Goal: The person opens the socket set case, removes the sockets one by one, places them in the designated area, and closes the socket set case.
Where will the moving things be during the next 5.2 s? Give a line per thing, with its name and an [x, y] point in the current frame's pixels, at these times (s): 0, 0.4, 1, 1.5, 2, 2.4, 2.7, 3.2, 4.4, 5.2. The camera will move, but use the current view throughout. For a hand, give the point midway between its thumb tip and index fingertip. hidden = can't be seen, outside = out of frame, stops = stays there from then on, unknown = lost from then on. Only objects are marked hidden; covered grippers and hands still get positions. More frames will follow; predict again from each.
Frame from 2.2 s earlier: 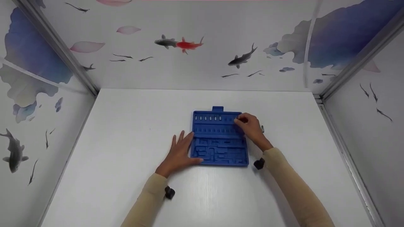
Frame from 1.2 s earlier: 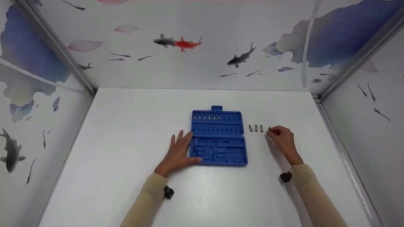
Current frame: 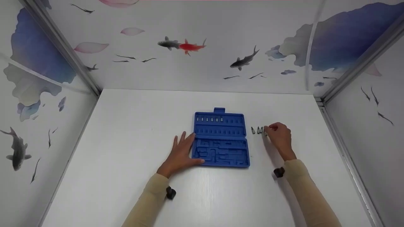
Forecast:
small metal bit socket: [222, 120] [222, 120] [222, 120] [222, 120] [222, 120] [222, 120] [222, 120] [222, 118] [263, 132] [271, 132]
right hand: [269, 128] [251, 126] [233, 122] [228, 118] [224, 120] [225, 120] [225, 120] [225, 120] [263, 134] [272, 135]

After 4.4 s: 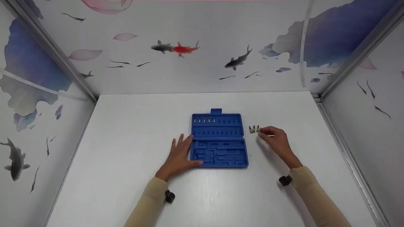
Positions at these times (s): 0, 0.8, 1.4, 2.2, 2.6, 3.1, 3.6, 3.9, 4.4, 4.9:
small metal bit socket: [260, 131] [269, 130] stops
right hand: [261, 133] [270, 134] [270, 133] [268, 126] [249, 127] [230, 126] [220, 123] stops

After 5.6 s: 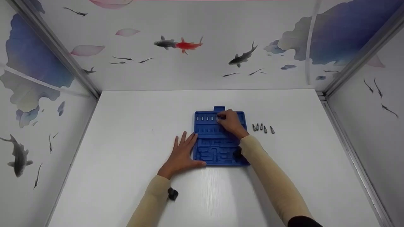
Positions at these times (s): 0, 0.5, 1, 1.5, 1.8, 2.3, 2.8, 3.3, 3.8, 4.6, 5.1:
small metal bit socket: [217, 118] [217, 118] [217, 117] [218, 116] [224, 117] [247, 129] [256, 136] [256, 135] hidden hidden [256, 135]
right hand: [221, 118] [221, 119] [220, 119] [221, 117] [226, 119] [250, 131] [259, 140] [260, 138] [252, 132] [223, 124] [216, 121]

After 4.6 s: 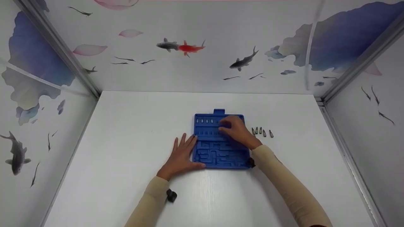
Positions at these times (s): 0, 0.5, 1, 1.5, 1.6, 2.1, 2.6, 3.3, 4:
small metal bit socket: [212, 121] [212, 121] [212, 121] [212, 121] [212, 120] [213, 120] [213, 120] [228, 119] [253, 136]
right hand: [222, 126] [215, 124] [216, 122] [216, 122] [216, 121] [216, 121] [215, 121] [230, 121] [255, 136]

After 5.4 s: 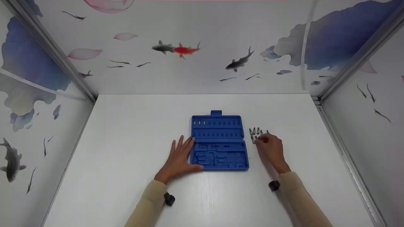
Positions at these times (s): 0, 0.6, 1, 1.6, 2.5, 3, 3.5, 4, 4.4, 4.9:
right hand: [260, 140] [255, 134] [234, 132] [214, 127] [207, 123] stops

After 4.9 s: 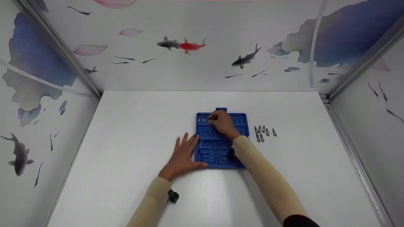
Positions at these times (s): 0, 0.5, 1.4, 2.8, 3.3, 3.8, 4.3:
small metal bit socket: [210, 119] [216, 118] [254, 139] [266, 138] [265, 137] hidden hidden
right hand: [212, 120] [218, 120] [256, 140] [269, 140] [268, 139] [261, 133] [242, 132]

